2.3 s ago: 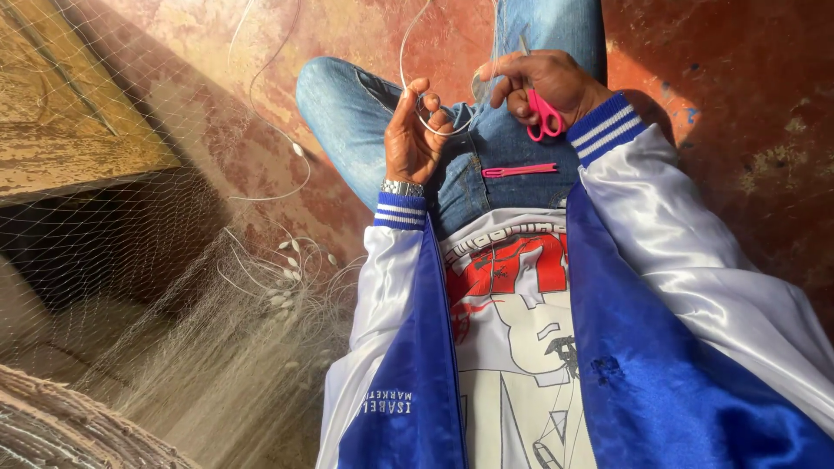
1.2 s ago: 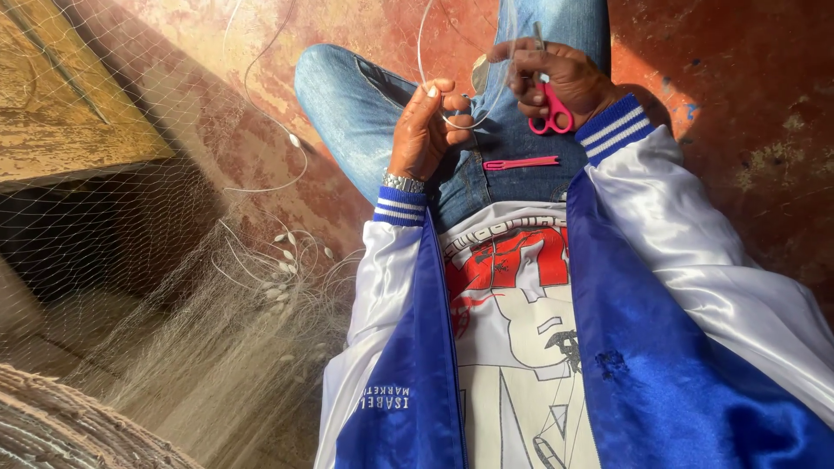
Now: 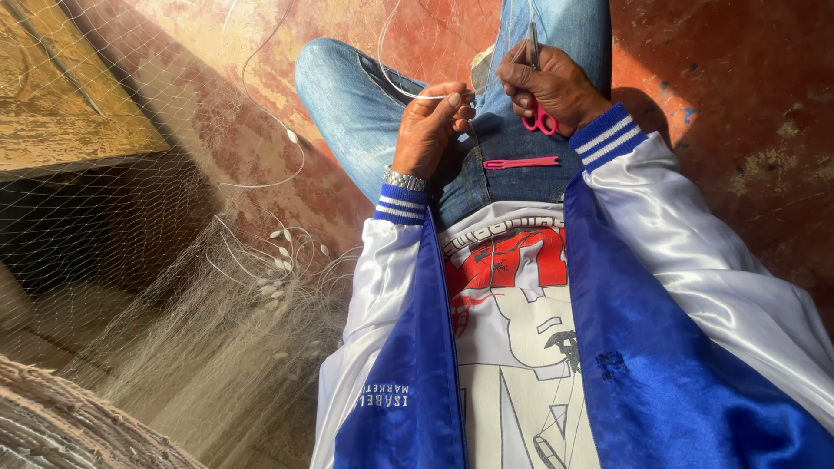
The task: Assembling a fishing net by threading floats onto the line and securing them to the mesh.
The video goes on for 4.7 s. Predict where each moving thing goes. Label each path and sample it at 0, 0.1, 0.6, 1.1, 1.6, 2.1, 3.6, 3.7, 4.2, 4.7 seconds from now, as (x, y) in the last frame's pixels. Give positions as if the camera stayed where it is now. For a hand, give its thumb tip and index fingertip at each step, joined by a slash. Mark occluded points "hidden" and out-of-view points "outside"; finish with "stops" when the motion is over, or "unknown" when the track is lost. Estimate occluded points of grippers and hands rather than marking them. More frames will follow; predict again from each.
pink-handled scissors: (538, 102) (538, 102) (535, 102) (534, 103) (531, 104) (532, 104) (552, 85) (552, 82) (554, 82) (533, 105)
white fishing net line: (450, 96) (469, 91) (470, 94) (469, 92) (469, 89) (470, 90) (466, 75) (465, 77) (459, 95) (462, 100)
left hand: (458, 97)/(462, 89) (453, 93)/(459, 86) (458, 96)/(463, 90) (462, 98)/(460, 88) (460, 91)/(460, 93) (458, 91)/(459, 92) (431, 86)/(429, 90) (424, 87)/(422, 92) (413, 84)/(411, 89) (447, 94)/(443, 90)
right hand: (500, 68)/(507, 75) (499, 74)/(498, 72) (494, 78)/(496, 79) (494, 68)/(506, 78) (491, 64)/(502, 74) (492, 73)/(491, 73) (542, 38)/(542, 36) (546, 36)/(546, 37) (555, 28)/(549, 29) (497, 69)/(492, 73)

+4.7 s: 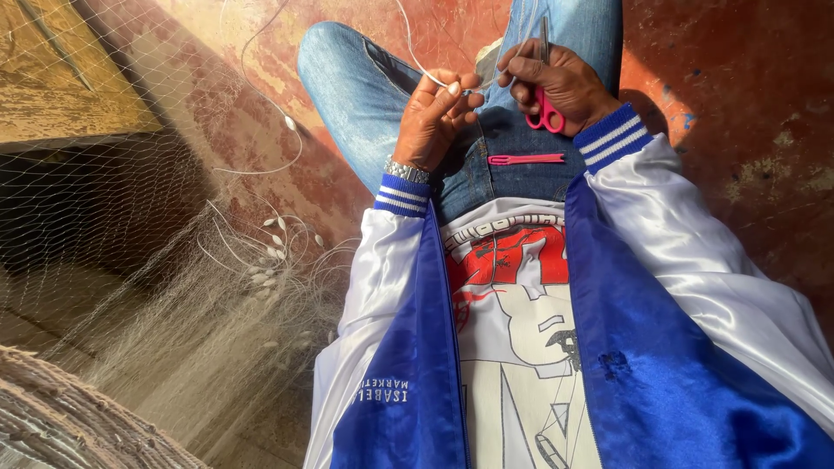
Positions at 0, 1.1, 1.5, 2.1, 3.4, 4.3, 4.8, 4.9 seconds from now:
pink-handled scissors: (545, 99) (571, 78) (704, 101) (705, 103) (564, 136) stops
yellow oval float: hidden (357, 13) (404, 71) (419, 76) (466, 76) (491, 82) stops
white fishing net line: (472, 91) (477, 76) (541, 77) (553, 82) (436, 80) (465, 92) stops
left hand: (457, 84)/(453, 79) (415, 71)/(417, 72) (428, 71)/(428, 67) (407, 69)/(422, 60) (445, 81)/(445, 79) (458, 85)/(463, 93) stops
right hand: (510, 60)/(505, 64) (580, 9)/(572, 24) (770, 31)/(757, 34) (771, 38)/(758, 40) (514, 77)/(504, 80) (511, 65)/(512, 74) stops

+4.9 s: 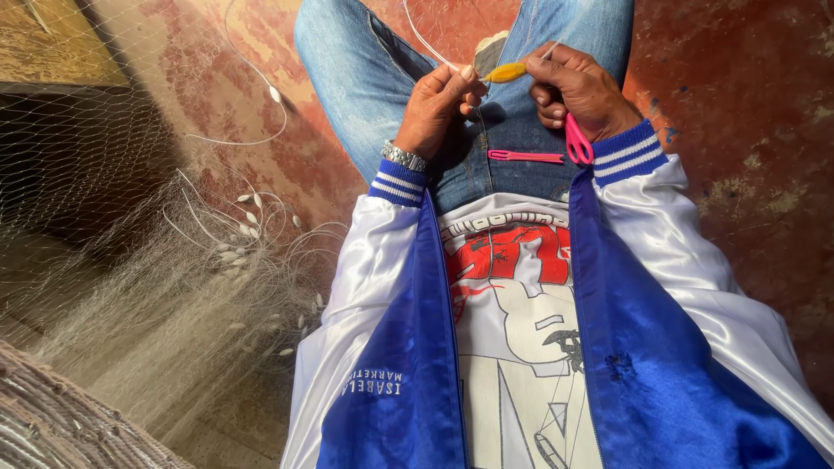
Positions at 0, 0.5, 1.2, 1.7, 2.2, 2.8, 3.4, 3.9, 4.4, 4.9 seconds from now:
pink-handled scissors: (576, 137) (578, 135) (673, 141) (651, 167) (571, 230) (548, 262) (545, 257) stops
yellow oval float: (507, 73) (508, 71) (713, 39) (657, 75) (572, 157) (538, 201) (524, 195) (528, 196) (524, 189) (524, 189)
white fishing net line: (480, 81) (480, 76) (543, 45) (541, 104) (508, 169) (486, 209) (475, 198) (479, 198) (475, 185) (473, 184)
left hand: (471, 71)/(473, 84) (470, 69)/(470, 75) (380, 46)/(385, 48) (382, 48)/(390, 44) (442, 118)/(469, 82) (517, 224)/(521, 179) (507, 206)/(509, 175) (513, 202)/(515, 172) (515, 204)/(519, 164) (515, 203)/(520, 164)
right hand: (527, 59)/(533, 71) (532, 56)/(534, 68) (740, 37)/(706, 42) (706, 72)/(688, 68) (618, 138)/(616, 141) (586, 191)/(577, 189) (568, 188)/(569, 184) (563, 190)/(566, 180) (549, 198)/(551, 172) (550, 202)/(552, 173)

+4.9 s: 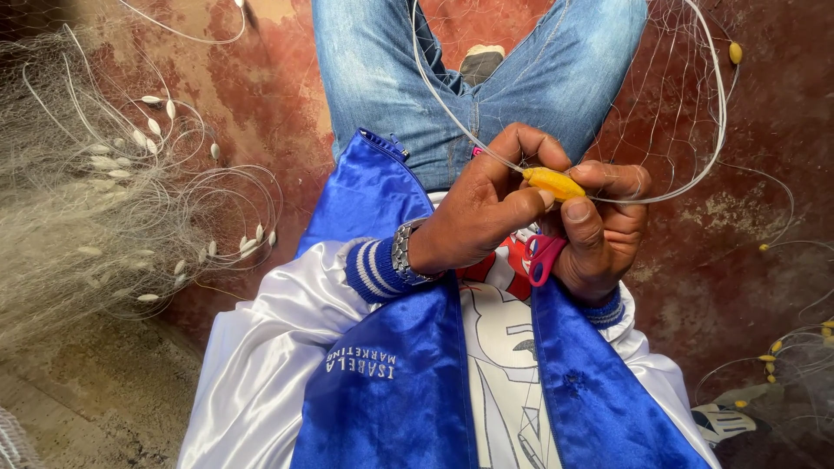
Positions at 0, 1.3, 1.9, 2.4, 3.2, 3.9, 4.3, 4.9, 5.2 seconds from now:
pink-handled scissors: (543, 257) (544, 255) (544, 254) (551, 254) (552, 254) (554, 245) stops
yellow oval float: (554, 184) (554, 183) (555, 182) (568, 181) (568, 180) (574, 170) stops
white fishing net line: (504, 163) (508, 158) (508, 157) (518, 157) (517, 158) (523, 154) stops
left hand: (547, 193)/(560, 158) (548, 196)/(562, 159) (550, 196)/(565, 159) (544, 183)/(573, 154) (549, 186)/(569, 155) (562, 178)/(577, 136) (565, 177)/(581, 135) (572, 175)/(585, 131) (573, 175)/(586, 131)
right hand: (575, 204)/(580, 178) (574, 202)/(584, 178) (571, 203)/(582, 177) (587, 198)/(590, 173) (589, 195)/(589, 168) (588, 187)/(596, 163) stops

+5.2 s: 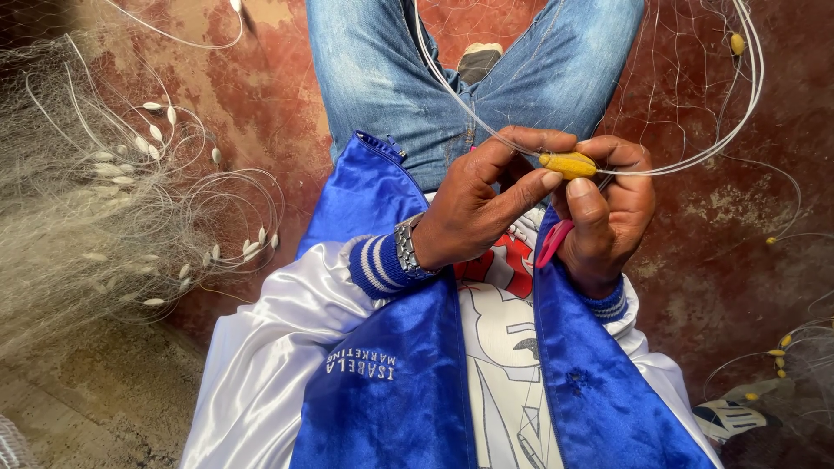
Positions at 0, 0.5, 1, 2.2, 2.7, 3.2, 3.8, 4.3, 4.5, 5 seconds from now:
pink-handled scissors: (554, 241) (554, 241) (554, 241) (616, 250) (659, 226) (652, 221) (639, 216) (581, 206) (591, 209) (609, 212)
yellow oval float: (568, 165) (568, 164) (568, 164) (660, 189) (733, 174) (714, 177) (739, 81) (665, 17) (665, 17) (670, 44)
white fishing net line: (519, 149) (519, 149) (518, 149) (585, 150) (598, 126) (598, 133) (566, 109) (572, 126) (559, 107) (539, 114)
left hand: (565, 172)/(577, 128) (565, 171)/(575, 125) (567, 171)/(576, 126) outside (473, 43)/(476, 40) (480, 51)/(480, 41) (496, 59)/(489, 50) (549, 108)/(544, 94) (501, 45)/(506, 49) (410, 8)/(432, 26)
right hand: (579, 179)/(588, 155) (581, 179)/(587, 153) (580, 179)/(586, 153) (672, 207)/(679, 184) (749, 183)/(744, 169) (732, 185)/(728, 170) (723, 168)/(709, 153) (621, 123)/(595, 117) (645, 125)/(622, 127) (683, 133)/(663, 145)

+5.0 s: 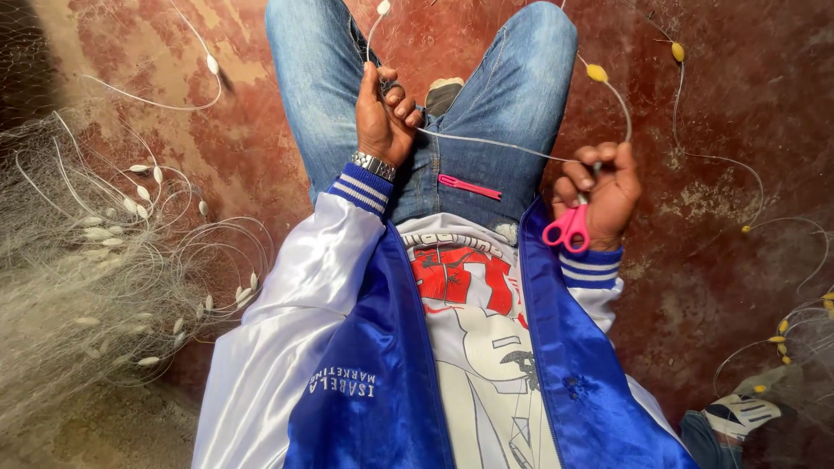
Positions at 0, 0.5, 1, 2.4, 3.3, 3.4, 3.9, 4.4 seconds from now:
pink-handled scissors: (572, 224) (650, 234) (646, 233) (558, 210) (561, 128) (552, 130) (541, 149) (541, 156)
yellow oval float: (597, 73) (746, 153) (740, 156) outside outside outside outside hidden
white fishing net line: (495, 143) (542, 154) (542, 155) (486, 103) (482, 78) (469, 85) (415, 89) (394, 121)
white oval float: (383, 8) (383, 8) (383, 8) outside outside (358, 19) (255, 79) (189, 135)
left hand: (368, 63)/(391, 77) (372, 61)/(395, 72) (371, 60)/(394, 71) (413, 32)/(435, 42) (386, 38)/(393, 23) (363, 47)/(378, 30) (272, 65)/(273, 67) (172, 104)/(225, 124)
right hand: (623, 147)/(608, 159) (731, 184)/(717, 185) (729, 184)/(714, 186) (577, 128)/(555, 125) (547, 53)/(530, 59) (540, 51)/(524, 59) (568, 67)/(553, 67) (568, 82)/(559, 94)

